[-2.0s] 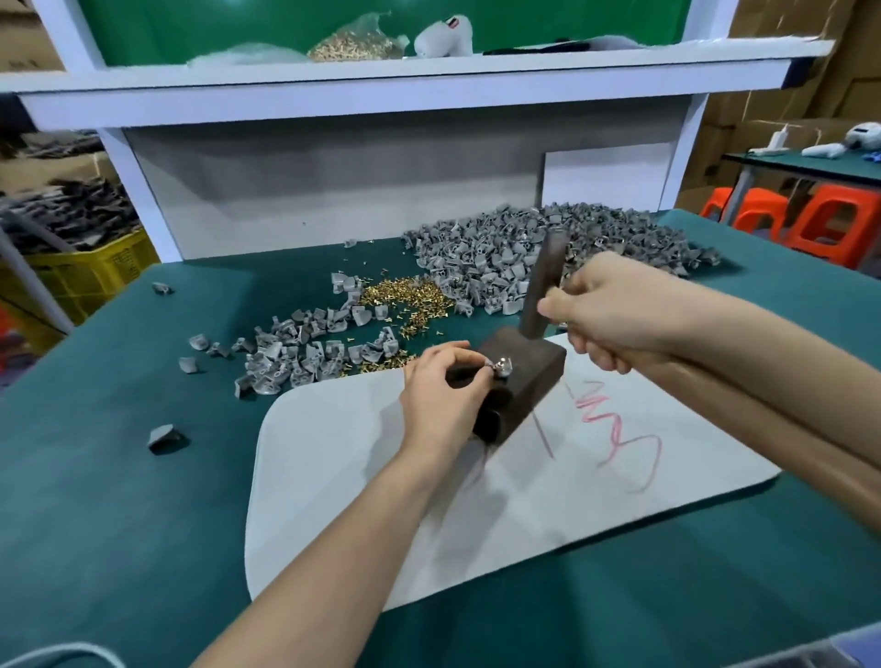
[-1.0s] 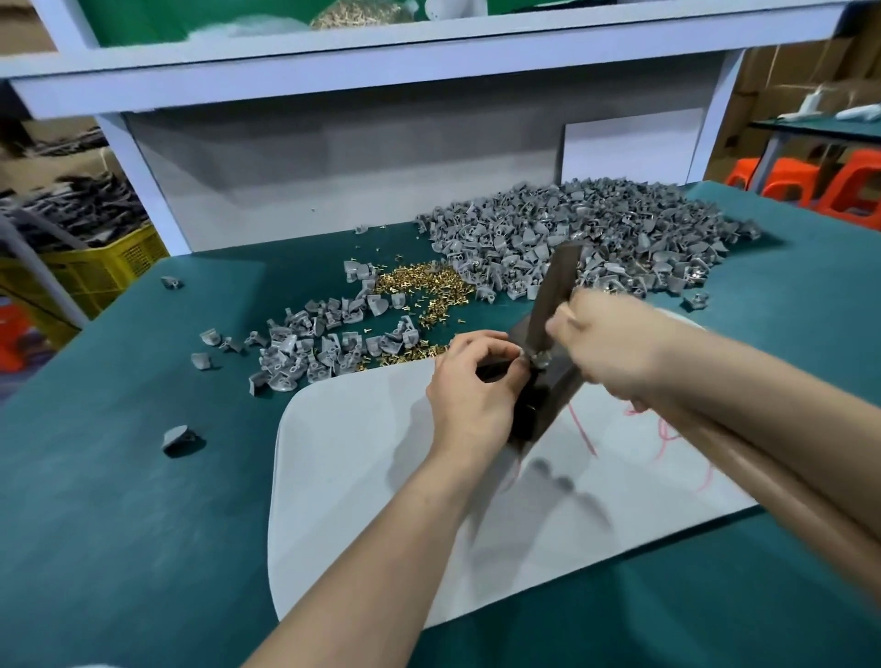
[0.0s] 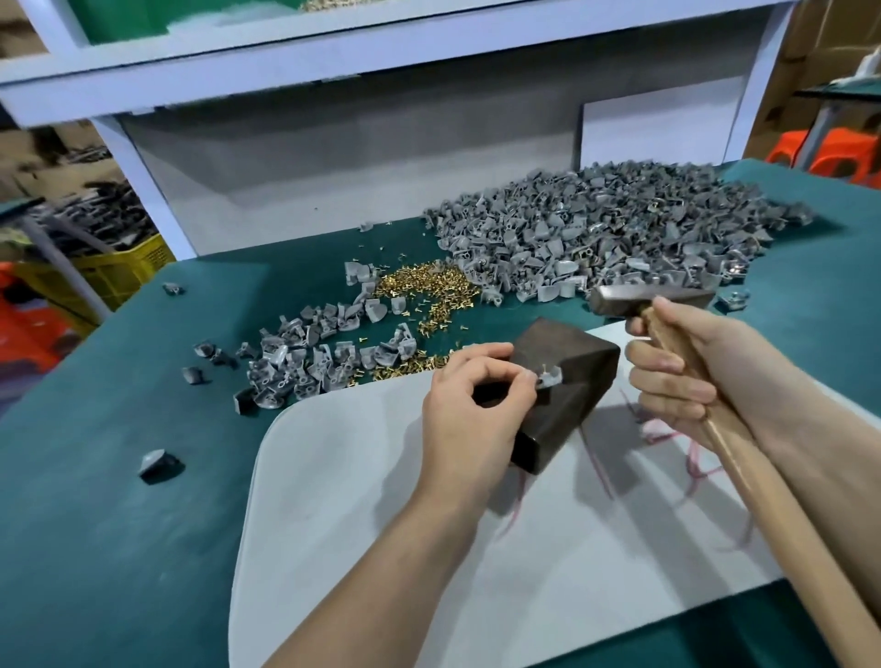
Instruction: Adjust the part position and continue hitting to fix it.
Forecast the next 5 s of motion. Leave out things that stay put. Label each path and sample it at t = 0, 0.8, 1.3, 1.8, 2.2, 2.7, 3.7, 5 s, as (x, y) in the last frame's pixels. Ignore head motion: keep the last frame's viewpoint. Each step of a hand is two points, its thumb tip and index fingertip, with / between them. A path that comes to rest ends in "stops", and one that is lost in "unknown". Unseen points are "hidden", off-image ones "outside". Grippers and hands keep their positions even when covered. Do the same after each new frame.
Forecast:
wooden-handled hammer: (723, 424) (697, 465) (685, 454) (725, 444) (758, 507) stops
small grey plastic part: (549, 376) (532, 368) (522, 370) (543, 373) (538, 370) (545, 369) (540, 369) (521, 358)
left hand: (533, 376)/(538, 386) (521, 378)/(519, 378) (513, 378)/(516, 379) (524, 376)/(531, 387) (536, 377)/(539, 370) (542, 372)/(554, 360) (524, 373)/(548, 349) (522, 373)/(520, 318)
right hand: (641, 297)/(643, 328) (585, 333)/(591, 375) (556, 315)/(580, 352) (677, 305)/(712, 336) (542, 378)/(543, 375) (543, 387)/(552, 374) (550, 388)/(545, 377) (606, 338)/(614, 346)

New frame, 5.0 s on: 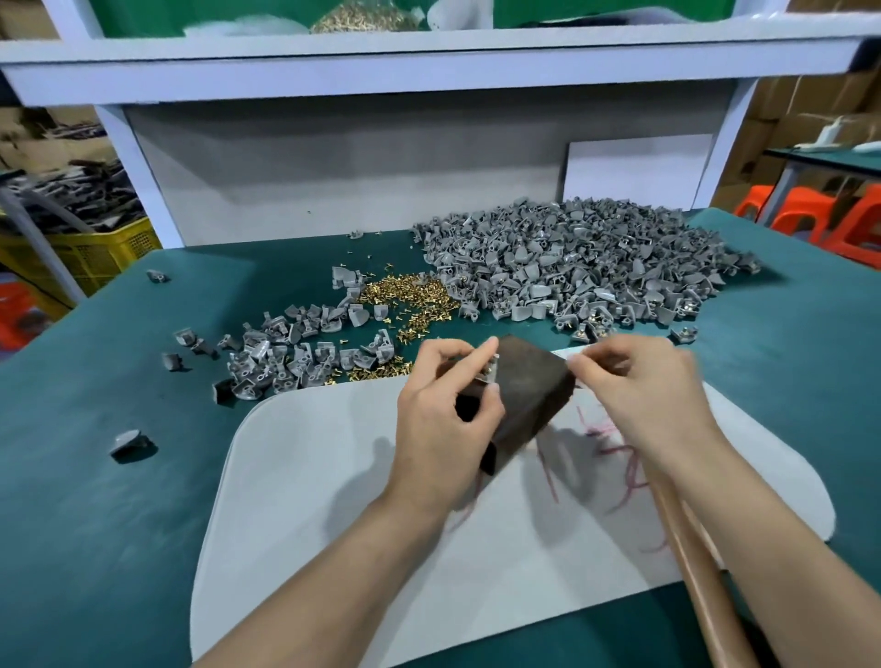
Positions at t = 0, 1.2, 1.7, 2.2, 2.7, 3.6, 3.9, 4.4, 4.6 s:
wooden-handled hammer: (668, 499) (701, 508) (696, 505) (668, 533) (648, 505) (471, 379) (480, 361) (477, 434) (488, 434)
small grey plastic part: (487, 369) (500, 381) (515, 394) (509, 388) (514, 390) (517, 392) stops
left hand: (488, 383)/(490, 333) (514, 381)/(508, 351) (507, 388)/(506, 360) (492, 387)/(500, 386) (497, 383)/(500, 391) (508, 389)/(500, 402) (508, 386)/(500, 397) (508, 387)/(510, 391) (510, 388)/(511, 390)
right hand: (566, 358)/(572, 366) (630, 393)/(635, 410) (625, 402)/(636, 423) (545, 375)/(566, 386) (538, 358)/(545, 352) (532, 380)/(545, 348) (543, 369)/(551, 339) (548, 439)/(589, 411) (570, 400)/(582, 400)

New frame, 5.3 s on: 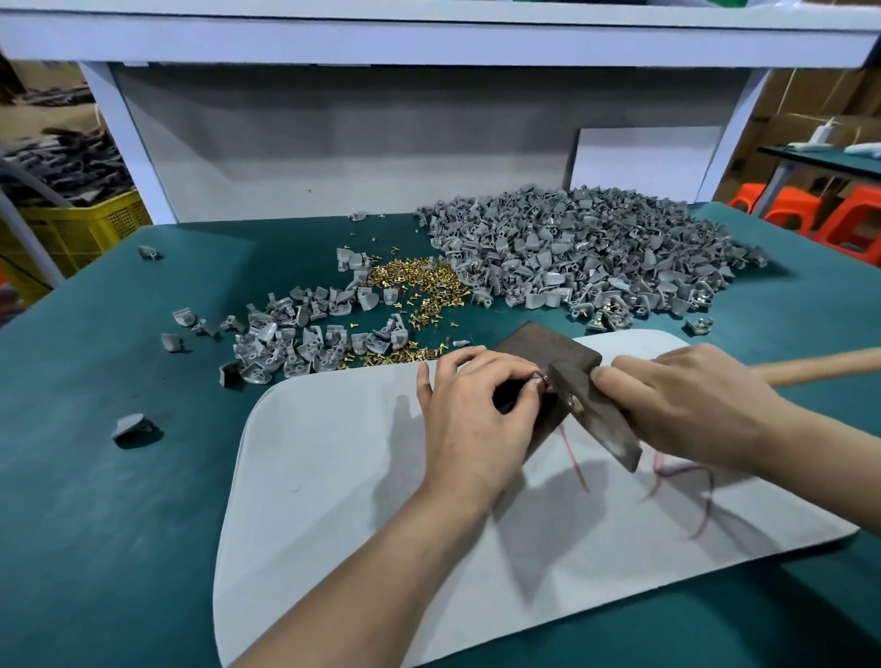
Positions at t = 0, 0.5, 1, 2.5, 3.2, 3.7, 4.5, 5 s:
wooden-handled hammer: (606, 410) (605, 396) (740, 438) (709, 430) (693, 449) (699, 462) (546, 350) (534, 332)
small grey plastic part: (544, 383) (550, 383) (552, 382) (561, 373) (578, 376) (557, 387) hidden hidden
left hand: (534, 373)/(544, 373) (535, 374)/(543, 372) (544, 377)/(548, 380) (548, 376)/(552, 375) (556, 379)/(566, 378) (544, 383)/(541, 388) (545, 367)/(535, 391) (536, 366)/(532, 382)
right hand: (596, 382)/(601, 385) (614, 389)/(616, 375) (584, 320)/(622, 367) (639, 293)/(641, 331) (618, 318)/(623, 355) (597, 331)/(621, 375) (526, 369)/(567, 372) (522, 352)/(551, 360)

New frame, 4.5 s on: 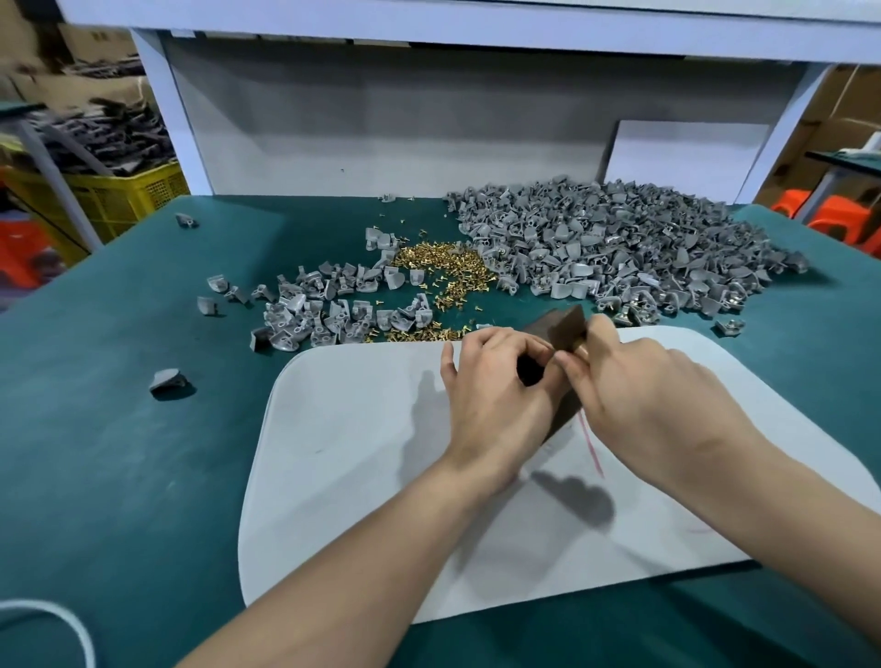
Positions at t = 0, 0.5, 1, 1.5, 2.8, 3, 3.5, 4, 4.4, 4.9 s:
wooden-handled hammer: (573, 333) (561, 317) (733, 438) (734, 429) (732, 408) (740, 404) (740, 392) (723, 430) (729, 438) (720, 436)
small grey plastic part: hidden hidden (569, 357) (571, 362) (570, 367) (571, 367) (569, 361) (604, 354) (606, 358) (586, 360)
left hand: (569, 351)/(557, 375) (560, 350)/(554, 366) (558, 356)/(551, 368) (564, 360)/(555, 361) (556, 364)/(558, 371) (554, 364)/(560, 371) (555, 365)/(558, 367) (587, 362)/(595, 354) (585, 361)/(591, 351) (580, 355)/(573, 359)
right hand: (551, 351)/(592, 357) (547, 336)/(576, 346) (606, 309)/(640, 355) (595, 308)/(630, 355) (584, 299)/(616, 344) (597, 296)/(623, 335) (648, 254)/(654, 300) (656, 305)/(662, 339) stops

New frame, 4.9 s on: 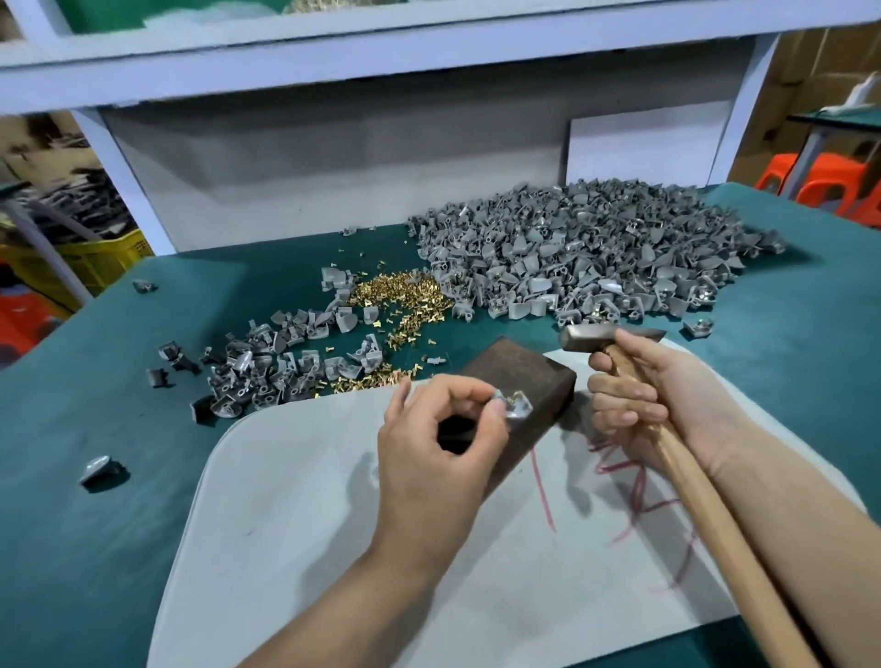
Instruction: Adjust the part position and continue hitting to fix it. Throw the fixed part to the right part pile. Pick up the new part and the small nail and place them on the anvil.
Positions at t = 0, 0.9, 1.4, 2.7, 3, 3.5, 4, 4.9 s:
wooden-handled hammer: (681, 466) (661, 441) (659, 451) (665, 561) stops
small grey plastic part: hidden hidden hidden (494, 391) (499, 387) (478, 382) (485, 384) (498, 383)
left hand: (506, 401)/(502, 405) (393, 350)/(407, 345) (410, 333)/(418, 338) (486, 396)/(492, 366) (505, 402)/(500, 354) (461, 371)/(479, 367) (500, 400)/(508, 378) (518, 409)/(505, 364)
right hand: (605, 327)/(609, 361) (604, 335)/(597, 357) (639, 344)/(654, 393) (506, 382)/(510, 382) (501, 389)/(505, 387) (501, 382)/(495, 387) (498, 385)/(501, 383) (507, 386)/(510, 388)

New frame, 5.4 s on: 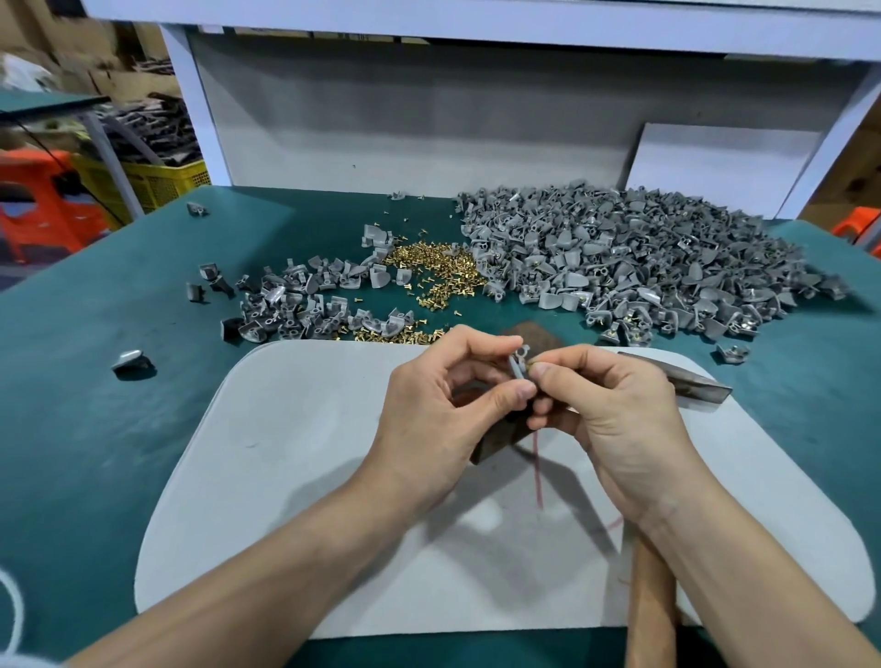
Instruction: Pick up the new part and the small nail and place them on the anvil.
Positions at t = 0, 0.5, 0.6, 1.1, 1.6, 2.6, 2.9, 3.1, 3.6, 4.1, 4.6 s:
left hand: (535, 391)/(528, 348) (544, 399)/(536, 352) (542, 399)/(536, 352) (535, 380)/(526, 335) (537, 391)/(530, 344) (536, 387)/(530, 336) (535, 394)/(532, 347) (542, 393)/(540, 344) (541, 400)/(543, 354) (542, 400)/(541, 347) (523, 386)/(526, 324)
right hand: (522, 370)/(526, 377) (523, 377)/(529, 386) (524, 381)/(531, 391) (537, 359)/(526, 369) (530, 381)/(519, 378) (529, 380)/(527, 370) (524, 374)/(528, 376) (530, 377)/(537, 382) (528, 381)/(536, 388) (534, 379)/(540, 383) (536, 364)/(534, 366)

